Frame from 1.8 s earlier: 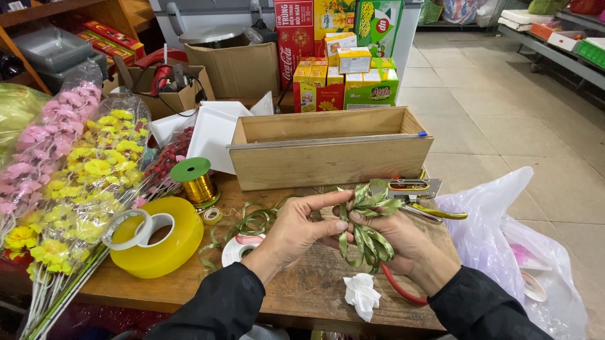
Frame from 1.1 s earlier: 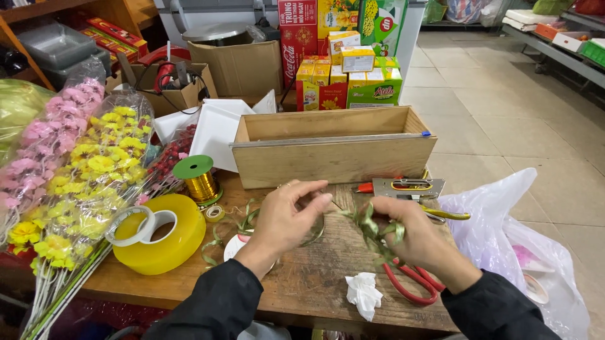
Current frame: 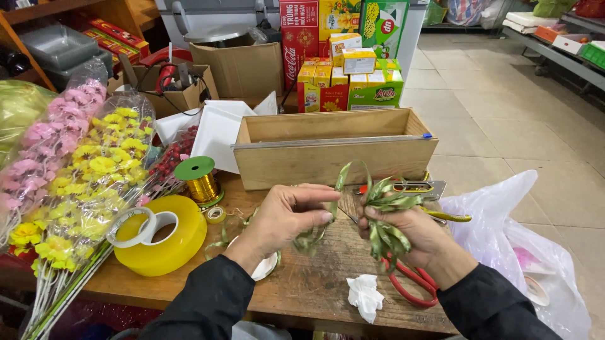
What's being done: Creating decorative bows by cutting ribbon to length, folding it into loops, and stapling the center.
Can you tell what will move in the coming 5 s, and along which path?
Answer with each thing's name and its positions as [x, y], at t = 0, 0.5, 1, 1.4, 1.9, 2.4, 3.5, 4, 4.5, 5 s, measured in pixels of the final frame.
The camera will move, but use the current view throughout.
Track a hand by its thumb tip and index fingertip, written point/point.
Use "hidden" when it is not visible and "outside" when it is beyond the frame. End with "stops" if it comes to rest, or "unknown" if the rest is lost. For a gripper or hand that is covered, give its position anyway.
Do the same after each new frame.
green ribbon bow: [386, 215] [374, 220] [371, 220] [538, 175] [438, 176] [406, 190] [425, 177] [402, 199] [390, 207] [375, 220]
left hand: [332, 221]/[337, 193] [345, 227]/[349, 194] [348, 227]/[343, 176] [272, 233]/[277, 207] [351, 204]/[344, 175] [366, 227]/[364, 203] [377, 276]/[362, 222] [308, 184]/[314, 193] [336, 217]/[333, 197] [349, 232]/[347, 198]
right hand: [365, 213]/[362, 204] [354, 214]/[354, 206] [347, 212]/[351, 204] [529, 162]/[532, 165] [422, 168]/[425, 157] [388, 193]/[392, 178] [413, 167]/[421, 158] [389, 189]/[394, 181] [364, 209]/[362, 203] [352, 217]/[352, 210]

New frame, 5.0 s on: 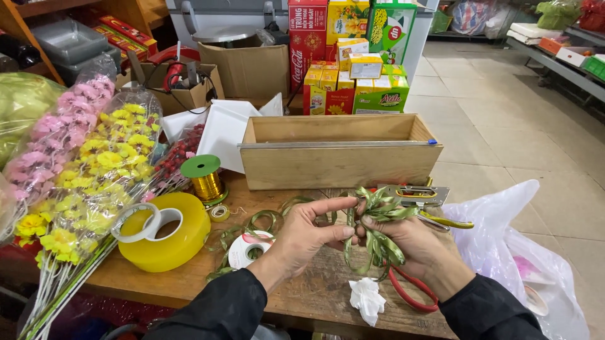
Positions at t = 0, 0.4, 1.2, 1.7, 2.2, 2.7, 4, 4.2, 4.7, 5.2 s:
green ribbon bow: [380, 222] [377, 223] [382, 216] [393, 228] [408, 213] [387, 219] [375, 220] [376, 223] [411, 196] [393, 212]
left hand: [354, 233]/[353, 200] [356, 230]/[359, 196] [346, 230]/[351, 201] [337, 221]/[348, 210] [322, 216]/[330, 204] [341, 231]/[343, 198] [348, 239]/[357, 200] [341, 236]/[361, 199] [346, 213]/[348, 200] [333, 211]/[336, 196]
right hand: [357, 218]/[356, 212] [361, 217]/[359, 211] [374, 224]/[365, 217] [395, 239]/[383, 226] [398, 220]/[391, 202] [366, 218]/[363, 207] [352, 219]/[358, 198] [356, 221]/[361, 203] [398, 189]/[393, 188] [372, 208]/[375, 201]

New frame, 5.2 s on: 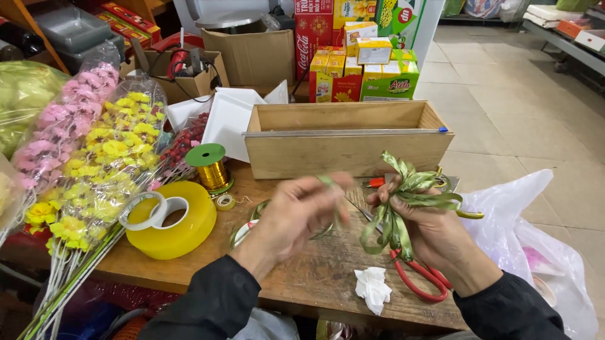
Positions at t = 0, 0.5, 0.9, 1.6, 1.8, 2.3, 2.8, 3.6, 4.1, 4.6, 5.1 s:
green ribbon bow: [403, 201] [393, 207] [383, 211] [379, 207] [371, 204] [361, 209] [350, 203] [270, 181] [282, 182] [318, 189] [314, 190]
cut green ribbon strip: hidden hidden hidden hidden hidden hidden hidden [314, 201] [334, 193] [340, 189] [338, 188]
left hand: [340, 199]/[343, 184] [343, 211]/[343, 188] [357, 225]/[358, 184] [362, 220]/[355, 183] [367, 210]/[352, 198] [367, 217]/[352, 198] [354, 212]/[349, 202] [269, 181]/[261, 178] [281, 181]/[273, 179] [317, 188]/[309, 186] [315, 189]/[307, 187]
right hand: [380, 197]/[383, 189] [368, 207]/[368, 195] [363, 205]/[360, 197] [358, 203]/[363, 185] [357, 208]/[369, 175] [357, 208]/[365, 192] [342, 205]/[354, 186] [331, 220]/[331, 218] [341, 187]/[341, 183] [341, 181]/[343, 182] [353, 196]/[355, 185]

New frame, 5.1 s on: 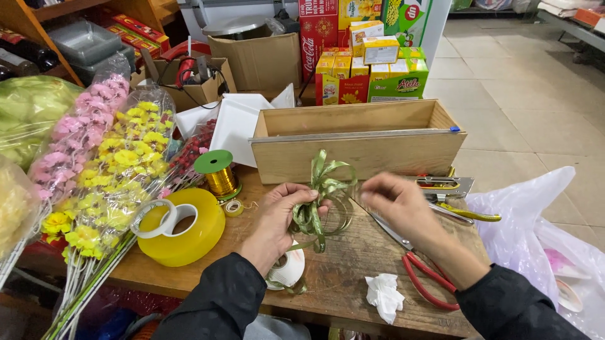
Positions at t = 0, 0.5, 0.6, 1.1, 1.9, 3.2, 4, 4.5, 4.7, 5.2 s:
green ribbon bow: [320, 195] [331, 204] [332, 205] [327, 208] [325, 252] [316, 250] [334, 220] [335, 225] [333, 229] [331, 227]
cut green ribbon strip: [344, 194] [348, 218] [345, 215] [358, 217] [350, 243] hidden hidden hidden hidden hidden
left hand: [321, 195]/[312, 193] [330, 204]/[322, 198] [328, 204]/[320, 198] [328, 209]/[322, 202] [341, 244]/[337, 232] [329, 236]/[329, 233] [336, 209]/[342, 200] [338, 213]/[345, 209] [345, 215]/[344, 207] [347, 223]/[343, 211]
right hand: [360, 201]/[362, 190] [340, 212]/[337, 199] [343, 213]/[341, 203] [358, 224]/[358, 222] [348, 247]/[347, 249] [338, 242]/[342, 242] [345, 209]/[342, 206] [350, 207]/[345, 207] [348, 207]/[344, 207] [343, 214]/[341, 219]

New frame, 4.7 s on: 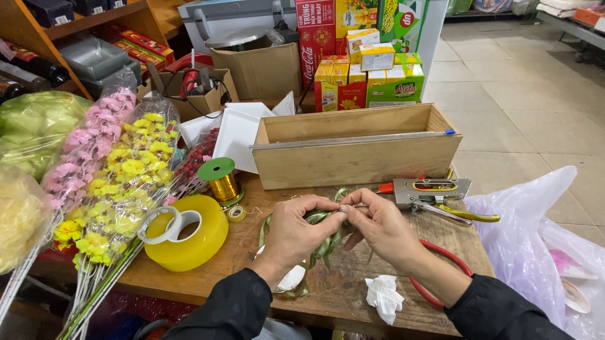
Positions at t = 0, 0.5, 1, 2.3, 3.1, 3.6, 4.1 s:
green ribbon bow: [329, 229] [327, 228] [315, 250] [321, 264] [334, 291] [328, 284] [327, 280]
cut green ribbon strip: hidden hidden [344, 231] [369, 231] [378, 250] [361, 250] [356, 257]
left hand: [339, 215]/[338, 207] [342, 223]/[338, 212] [332, 234]/[329, 220] [344, 246]/[342, 236] [360, 285]/[362, 271] [350, 271]/[350, 257] [347, 265]/[346, 253]
right hand: [343, 208]/[339, 209] [339, 215]/[337, 220] [373, 207]/[363, 202] [387, 230]/[383, 227] [393, 232]/[388, 233] [369, 239]/[371, 233] [364, 256]/[351, 244]

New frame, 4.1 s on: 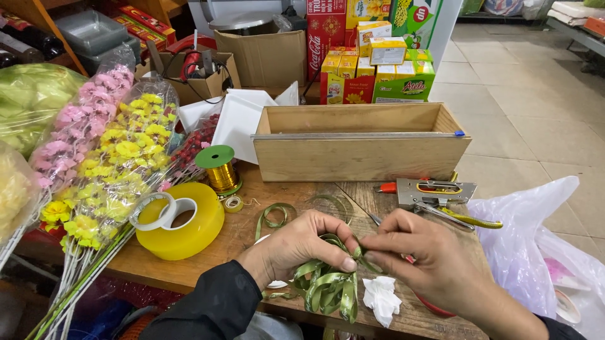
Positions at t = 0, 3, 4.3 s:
green ribbon bow: [331, 281] [397, 293] outside
cut green ribbon strip: [363, 259] [529, 287] hidden
left hand: [354, 267]/[352, 255] [376, 260]/[397, 249] outside
right hand: [371, 258]/[358, 245] [503, 302]/[489, 305] [422, 277]/[411, 284]

